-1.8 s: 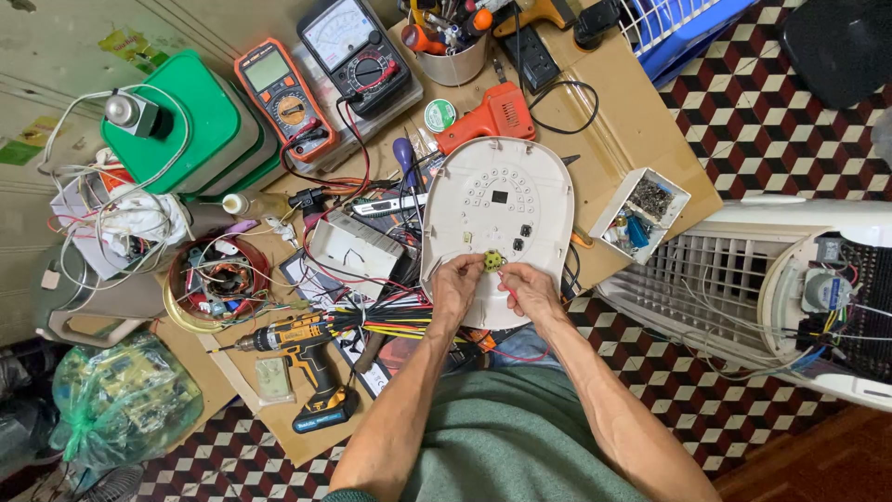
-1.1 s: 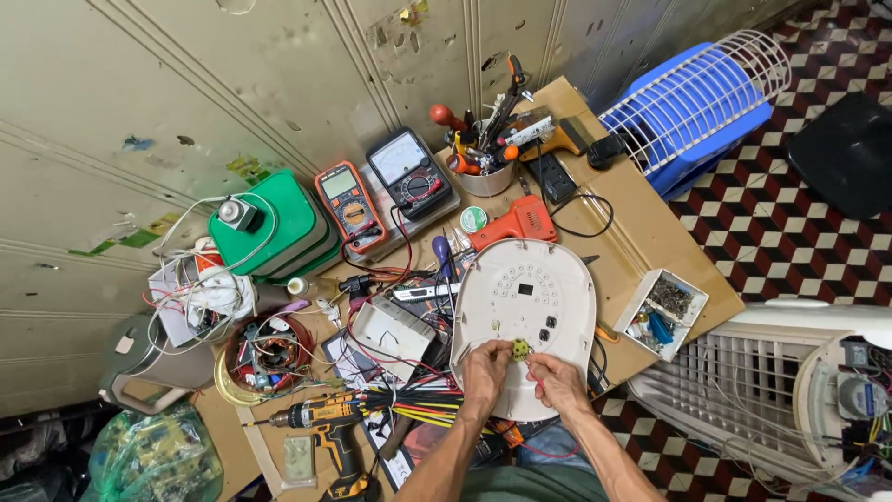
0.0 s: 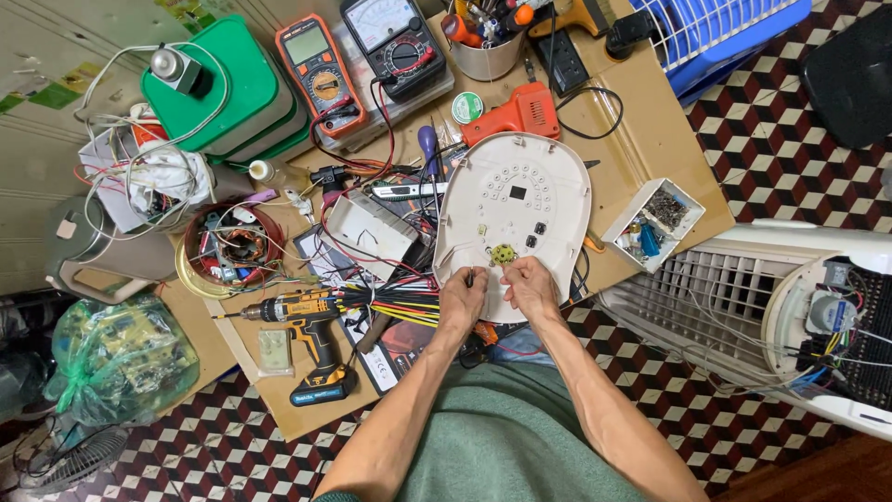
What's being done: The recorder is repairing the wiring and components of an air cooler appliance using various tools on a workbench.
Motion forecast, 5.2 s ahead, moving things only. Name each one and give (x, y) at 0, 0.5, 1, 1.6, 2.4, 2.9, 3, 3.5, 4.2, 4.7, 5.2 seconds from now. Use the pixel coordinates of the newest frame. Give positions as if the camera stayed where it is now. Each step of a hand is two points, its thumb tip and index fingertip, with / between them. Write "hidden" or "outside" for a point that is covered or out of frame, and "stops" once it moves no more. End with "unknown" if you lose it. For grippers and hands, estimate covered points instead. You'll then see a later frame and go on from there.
white plastic control panel cover: (514, 223) (514, 223) (514, 223) (546, 210) (560, 189) (533, 202) (535, 207) (528, 253) (533, 272) (541, 259) (532, 235)
red multimeter probe: (511, 290) (448, 310) (413, 291) (368, 268) stops
left hand: (483, 272)/(483, 275) (426, 277)/(443, 281) (398, 268)/(357, 244) (465, 280)/(424, 255) (487, 296)/(492, 269) (493, 305)/(493, 268) (499, 306)/(486, 258) (490, 254)/(487, 266) (466, 238)/(497, 264) (465, 265)/(483, 264) (457, 309)/(467, 282)
right hand: (506, 269)/(508, 271) (441, 269)/(431, 263) (575, 268)/(589, 264) (595, 288)/(612, 259) (608, 287)/(608, 261) (535, 256)/(538, 238) (528, 252)/(531, 235) (535, 257)/(527, 254) (537, 261)/(529, 255) (533, 265)/(523, 256) (518, 278)/(506, 264)

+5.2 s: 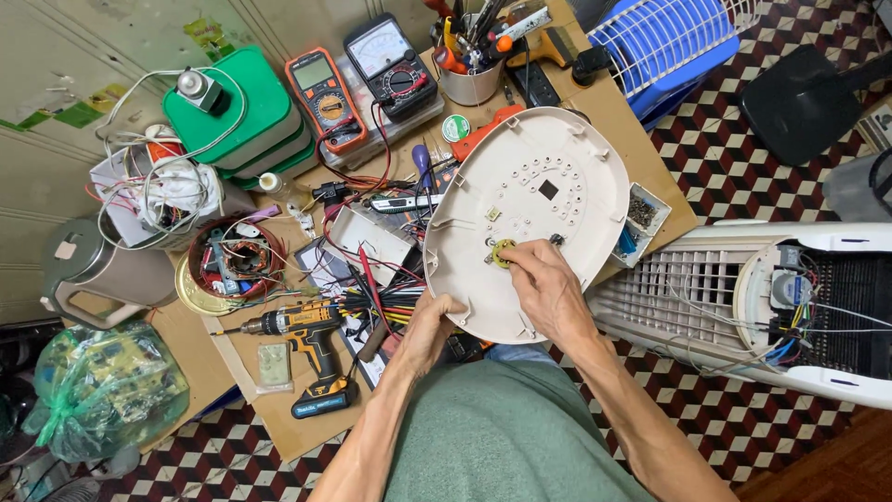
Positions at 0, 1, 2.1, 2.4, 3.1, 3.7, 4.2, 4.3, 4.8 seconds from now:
white plastic control panel cover: (527, 223) (524, 224) (523, 208) (507, 201) (539, 202) stops
white appliance wires: (708, 310) (708, 310) (708, 310) (681, 303) (686, 302) (706, 289) (709, 296) stops
left hand: (458, 304)/(466, 282) (458, 304)/(468, 282) (489, 272)/(484, 256) (464, 271)/(458, 263) (753, 302)/(748, 312) (781, 315)/(777, 318) (788, 322)/(784, 315) (788, 321)/(780, 313) (785, 318)/(782, 322)
right hand: (515, 268)/(504, 256) (513, 268)/(502, 257) (725, 350)/(727, 316) (739, 326)/(741, 326) (766, 329)/(754, 329) (807, 302)/(790, 303) (809, 303)/(789, 307) (808, 304)/(787, 305) (834, 326)/(813, 313)

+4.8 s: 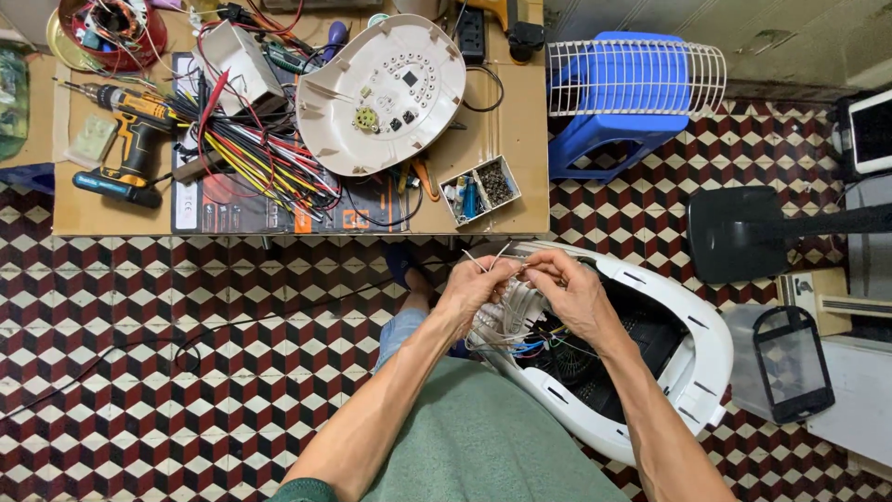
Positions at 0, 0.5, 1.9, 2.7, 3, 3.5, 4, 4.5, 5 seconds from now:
white appliance wires: (506, 265) (516, 269) (520, 276) (523, 277) (524, 278) (526, 270) (526, 264) (531, 271) (534, 273)
left hand: (514, 266)/(516, 274) (519, 270)/(519, 288) (518, 269)/(510, 295) (522, 279)/(516, 284) (519, 280)/(513, 281) (521, 280)/(516, 284) (519, 271)/(518, 276) (520, 274)/(524, 285) (525, 273)/(525, 277)
right hand: (533, 274)/(529, 263) (538, 274)/(537, 275) (534, 284)/(531, 270) (534, 281)/(530, 290) (536, 280)/(530, 286) (535, 269)/(533, 253) (533, 271)/(535, 257) (541, 273)/(540, 267) (542, 270)/(541, 275)

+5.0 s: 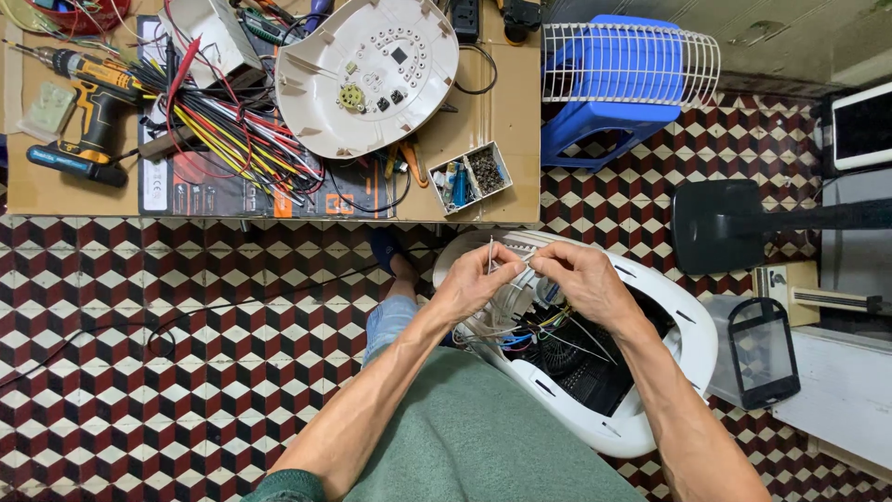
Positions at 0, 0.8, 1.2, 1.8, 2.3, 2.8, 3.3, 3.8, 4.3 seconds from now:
left hand: (519, 267)/(518, 270) (519, 269)/(518, 270) (518, 269)/(517, 272) (508, 251)/(516, 254) (515, 264)/(532, 276) (516, 256)/(530, 271) (520, 264)/(518, 265) stops
right hand: (537, 263)/(534, 269) (542, 271)/(539, 255) (536, 270)/(537, 262) (543, 259)/(540, 266) (539, 258)/(528, 244) (536, 253)/(534, 256) (535, 256)/(535, 264) (540, 252)/(532, 250) (530, 261)/(531, 261)

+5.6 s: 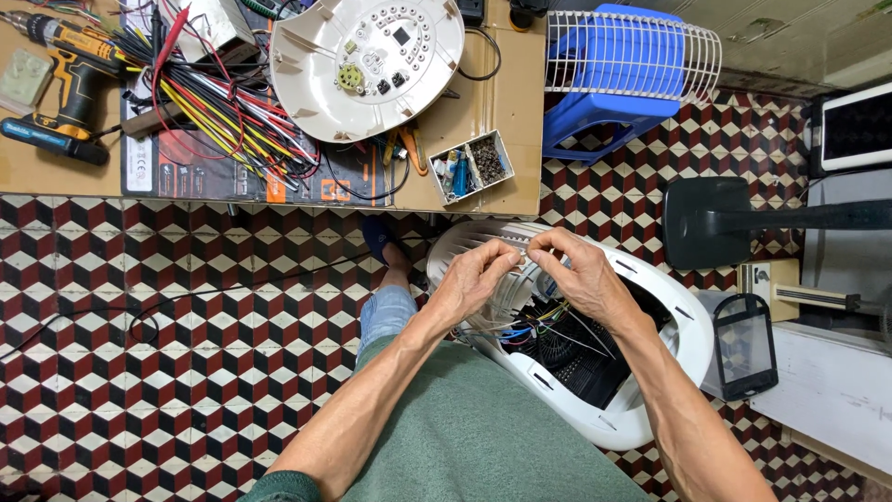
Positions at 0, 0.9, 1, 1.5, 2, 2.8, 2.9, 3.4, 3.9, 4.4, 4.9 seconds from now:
white appliance wires: (524, 252) (515, 261) (515, 261) (519, 264) (520, 261) (520, 261) (517, 261) (495, 266) (500, 268) (473, 234) (423, 213)
left hand: (515, 258)/(517, 262) (511, 253)/(508, 255) (510, 253)/(507, 255) (512, 264)/(508, 274) (515, 268)/(515, 270) (515, 269)/(514, 273) (510, 268)/(512, 271) (480, 271)/(485, 275) (474, 270)/(477, 279) (395, 208)/(397, 225) (298, 102)/(307, 108)
right hand: (532, 257)/(530, 255) (525, 281)/(526, 263) (524, 280)/(525, 264) (532, 277)/(531, 262) (537, 269)/(529, 277) (532, 275)/(535, 268) (529, 273)/(528, 272) (528, 277)/(538, 246) (521, 272)/(537, 245) (502, 216)/(514, 202) (431, 177)/(436, 176)

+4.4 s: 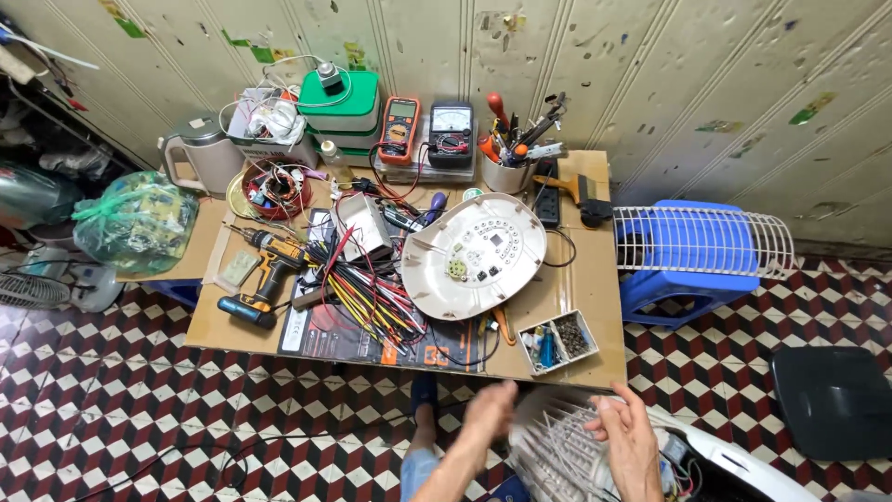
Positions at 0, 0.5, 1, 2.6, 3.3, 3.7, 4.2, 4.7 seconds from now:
white plastic control panel cover: (474, 257) (485, 256) (409, 198) (361, 226) (431, 215) (433, 211) (440, 214) (440, 214)
orange soldering gun: hidden hidden (499, 202) (526, 215) (594, 329) (605, 340) (641, 306) (624, 311)
white appliance wires: (580, 416) (528, 384) (587, 396) stops
left hand: (508, 385)/(509, 399) (431, 293)/(436, 295) (368, 269)/(374, 265) (335, 303)/(343, 298) (388, 263)/(387, 260) (390, 259)/(391, 255) (459, 352)/(456, 341) (521, 372)/(522, 369)
right hand: (606, 401)/(615, 386) (538, 358)/(541, 355) (529, 306)/(530, 307) (511, 210)/(503, 218) (561, 315)/(560, 323) (575, 333)/(569, 346) (615, 319)/(621, 334) (602, 324)/(607, 335)

